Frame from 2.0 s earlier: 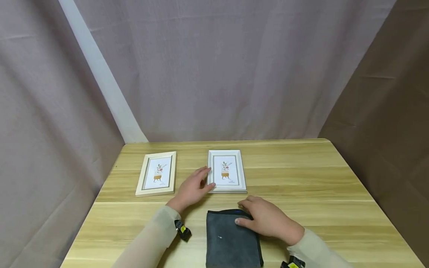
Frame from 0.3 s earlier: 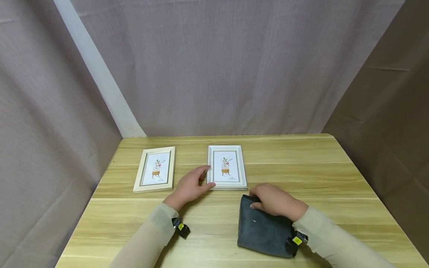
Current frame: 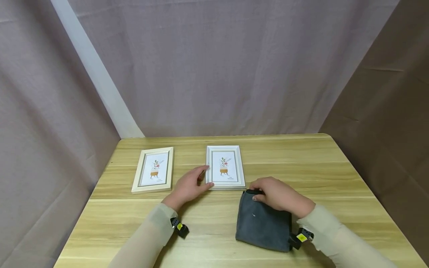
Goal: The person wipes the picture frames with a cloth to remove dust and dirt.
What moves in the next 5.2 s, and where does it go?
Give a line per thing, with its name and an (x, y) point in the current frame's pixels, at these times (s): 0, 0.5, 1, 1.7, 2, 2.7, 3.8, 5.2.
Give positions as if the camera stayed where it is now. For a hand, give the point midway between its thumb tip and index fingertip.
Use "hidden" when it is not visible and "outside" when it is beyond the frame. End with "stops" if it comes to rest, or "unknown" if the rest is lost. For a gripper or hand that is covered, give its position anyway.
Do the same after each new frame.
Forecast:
dark gray cleaning cloth: (265, 220) (261, 195) (259, 193) (257, 191) (256, 190) (254, 181) (250, 164) (250, 167)
right hand: (258, 196) (259, 171) (252, 183) (247, 186) (246, 184) (245, 176) (242, 159) (242, 162)

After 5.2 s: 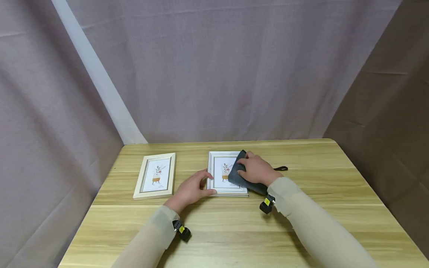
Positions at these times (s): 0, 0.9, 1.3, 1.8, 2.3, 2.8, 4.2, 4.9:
dark gray cleaning cloth: (252, 173) (254, 186) (256, 195) (256, 199) (257, 200) (255, 196) (251, 174) (250, 167)
right hand: (244, 167) (246, 180) (247, 188) (247, 196) (247, 199) (244, 192) (242, 167) (245, 160)

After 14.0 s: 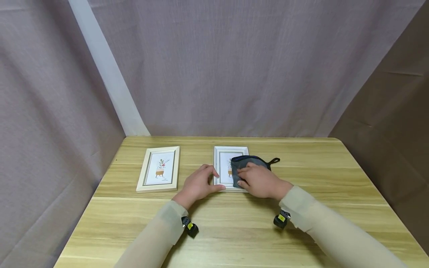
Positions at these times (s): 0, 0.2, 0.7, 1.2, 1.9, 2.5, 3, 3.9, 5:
dark gray cleaning cloth: (251, 173) (252, 175) (253, 182) (253, 187) (253, 186) (248, 186) (244, 186) (243, 185) (239, 173)
right hand: (244, 178) (244, 180) (244, 184) (245, 186) (245, 183) (238, 184) (233, 184) (232, 181) (230, 170)

